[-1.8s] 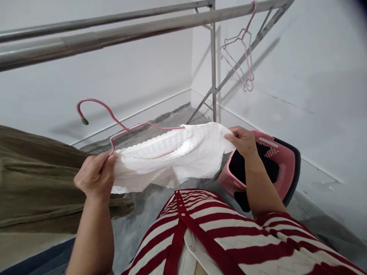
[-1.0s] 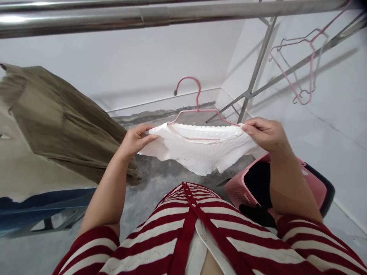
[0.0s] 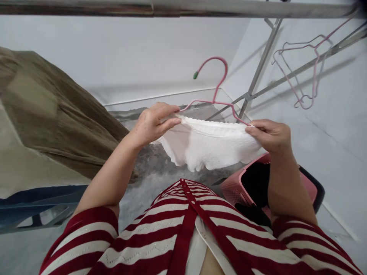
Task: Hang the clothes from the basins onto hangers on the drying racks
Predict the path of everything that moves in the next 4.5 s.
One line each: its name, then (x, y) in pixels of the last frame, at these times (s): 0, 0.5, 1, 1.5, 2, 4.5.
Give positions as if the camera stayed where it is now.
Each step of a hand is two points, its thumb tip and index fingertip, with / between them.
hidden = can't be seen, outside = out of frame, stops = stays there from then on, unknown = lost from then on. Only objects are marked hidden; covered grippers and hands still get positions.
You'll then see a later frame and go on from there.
white knit top: (209, 144) (193, 139) (185, 137) (191, 127) (203, 111) (120, 123)
dark pink hanger: (213, 104) (186, 102) (177, 97) (189, 72) (265, 32) (109, 56)
left hand: (178, 121)/(178, 116) (169, 109)/(170, 108) (163, 109)/(165, 106) (168, 87)/(164, 85) (148, 123)/(154, 122) (159, 174)/(160, 176)
right hand: (246, 129)/(246, 130) (243, 134)/(243, 132) (247, 130)/(248, 116) (248, 112)/(243, 111) (297, 76)/(287, 81) (172, 166)/(166, 159)

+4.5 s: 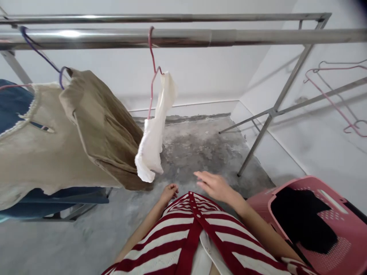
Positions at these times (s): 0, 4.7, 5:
navy blazer: (301, 218) (251, 149) (266, 147)
right hand: (200, 183)/(193, 174) (290, 172)/(283, 169) (249, 174)/(251, 163)

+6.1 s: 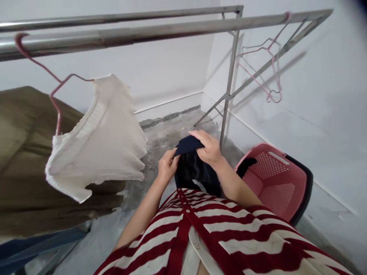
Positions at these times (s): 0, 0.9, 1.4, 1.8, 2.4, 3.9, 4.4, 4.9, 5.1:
navy blazer: (195, 168) (185, 171) (181, 176) (183, 174) (176, 151) (189, 148) (190, 149) (180, 150) (177, 156)
light pink hanger: (265, 65) (265, 65) (262, 55) (254, 67) (238, 161) (235, 154) (224, 142) (241, 129) (215, 137)
left hand: (180, 155)/(181, 149) (171, 158)/(176, 155) (168, 161)/(173, 155) (167, 155)/(172, 150) (167, 124)/(167, 121) (180, 112)/(174, 104) (197, 128)/(175, 126) (200, 119)/(176, 117) (177, 130)/(159, 126)
right hand: (200, 143)/(187, 133) (275, 98)/(288, 94) (266, 72)/(266, 73) (247, 115)/(244, 117) (246, 156)/(238, 154) (235, 144)/(229, 145) (245, 135)/(234, 139) (200, 159)/(197, 152) (212, 143)/(210, 140)

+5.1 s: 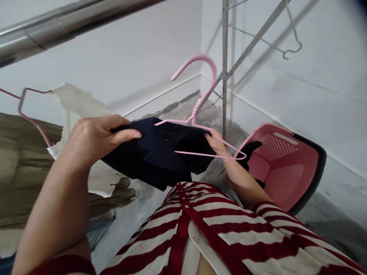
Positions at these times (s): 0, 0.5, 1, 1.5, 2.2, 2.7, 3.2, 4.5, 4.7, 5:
navy blazer: (161, 154) (164, 145) (172, 147) (179, 157) (178, 158) (168, 159) (176, 157) (179, 145) (175, 143) (179, 139)
light pink hanger: (194, 131) (157, 107) (183, 125) (177, 132) (187, 132) (182, 129) (180, 128) (203, 102) (195, 99) (193, 92)
left hand: (140, 133)/(128, 129) (127, 132)/(123, 127) (136, 140)/(136, 133) (161, 136)/(163, 130) (146, 151)/(144, 146) (142, 146)/(140, 146) (148, 142)/(152, 141) (124, 143)/(125, 135) (117, 140)/(123, 141) (124, 143)/(132, 143)
right hand: (203, 134)/(201, 131) (196, 115)/(197, 112) (206, 128)/(207, 128) (201, 138)/(206, 139) (212, 136)/(211, 134) (209, 135)/(202, 129) (206, 132)/(202, 131) (220, 120)/(220, 117) (218, 115)/(219, 111) (217, 108)/(218, 101)

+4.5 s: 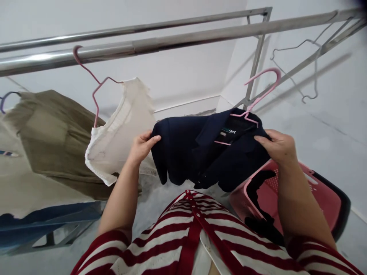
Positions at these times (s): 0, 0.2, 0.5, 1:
navy blazer: (209, 151) (205, 149) (208, 146) (208, 121)
light pink hanger: (244, 118) (235, 114) (234, 108) (219, 65)
left hand: (165, 137)/(163, 131) (154, 133)/(156, 136) (154, 138)/(159, 141) (174, 175)/(174, 178)
right hand: (251, 138)/(250, 135) (252, 133)/(251, 130) (253, 126)/(254, 121) (239, 90)/(240, 89)

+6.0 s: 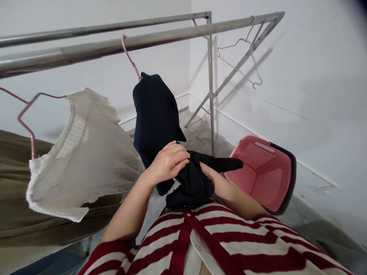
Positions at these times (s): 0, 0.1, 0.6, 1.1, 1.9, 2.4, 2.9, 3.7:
black garment: (195, 182) (195, 181) (167, 187) (166, 176) (177, 182) (174, 164) (180, 164) (195, 166)
left hand: (188, 162)/(192, 159) (187, 161)/(191, 159) (138, 188)/(146, 178) (149, 163)/(151, 160) (178, 162)/(178, 166) (138, 148)/(139, 141) (140, 158)/(141, 148) (181, 160)/(187, 152)

